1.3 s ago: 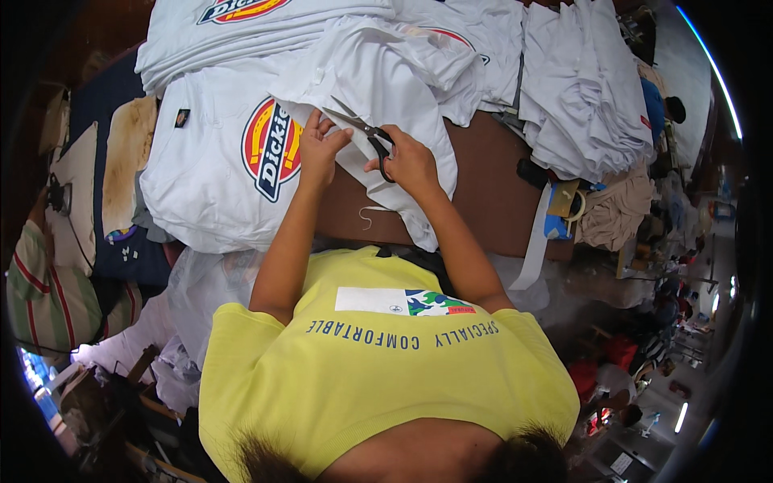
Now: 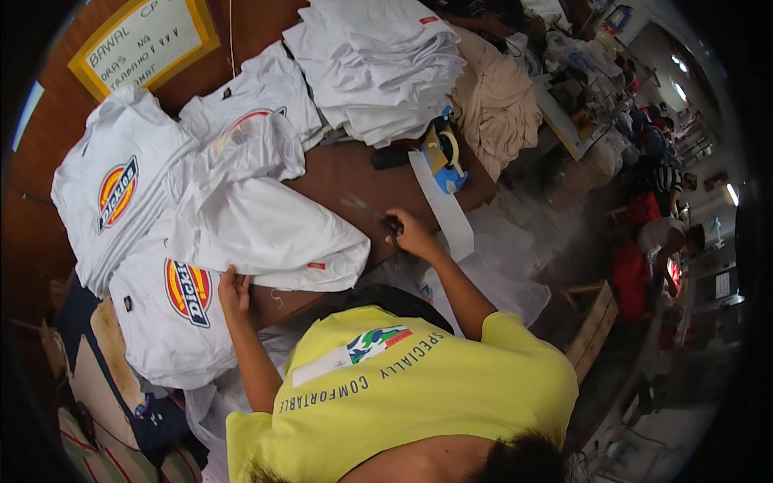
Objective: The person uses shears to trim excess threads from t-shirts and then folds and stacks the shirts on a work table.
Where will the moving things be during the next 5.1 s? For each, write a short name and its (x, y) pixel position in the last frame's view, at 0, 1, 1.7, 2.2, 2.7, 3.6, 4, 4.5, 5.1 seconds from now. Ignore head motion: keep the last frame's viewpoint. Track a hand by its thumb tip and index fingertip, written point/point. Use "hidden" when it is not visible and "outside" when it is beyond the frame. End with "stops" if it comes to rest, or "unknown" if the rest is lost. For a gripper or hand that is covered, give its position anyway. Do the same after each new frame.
scissors with black and orange handles: (383, 220) (411, 216) stops
white t-shirt with small red label: (260, 217) (262, 232) (262, 220) (268, 221) (265, 221) (239, 221) (240, 222) (262, 231) (258, 233)
small piece of masking tape: hidden hidden hidden (461, 173) (466, 186) (229, 260) (237, 263) (254, 260) (254, 260)
left hand: (228, 264)/(230, 258) (255, 269)/(244, 262) (252, 267)/(235, 255) (250, 269)/(237, 257) (240, 260)/(243, 256) (230, 264)/(239, 258) (231, 266)/(240, 261) (253, 262)/(263, 258) (307, 261)/(321, 261)
right hand: (390, 236)/(389, 214) (463, 167)/(467, 169) (461, 163)/(457, 168) (463, 179)/(461, 180) (469, 186)/(471, 186) (247, 255)/(245, 235) (252, 261)/(259, 243) (346, 230)/(350, 213) (324, 220)/(330, 226)

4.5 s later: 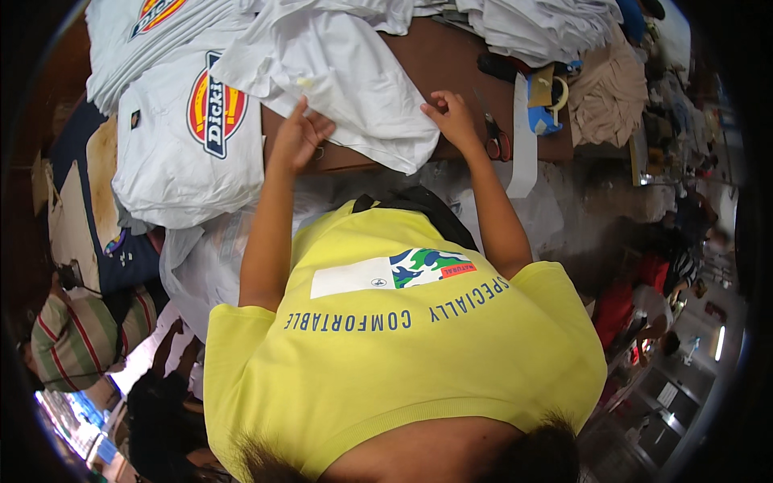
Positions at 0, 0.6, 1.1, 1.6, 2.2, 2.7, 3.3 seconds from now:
left hand: (306, 100)/(319, 99) (371, 121)/(384, 128) (350, 94)/(358, 74) (385, 145)/(380, 122) (381, 147)/(378, 114) (394, 169)/(400, 141) (401, 169)/(411, 161)
right hand: (422, 109)/(434, 95) (415, 86)/(417, 95) (405, 87)/(410, 96) (406, 61)/(408, 72) (400, 61)/(393, 68) (410, 144)/(409, 140) (401, 173)/(416, 151)

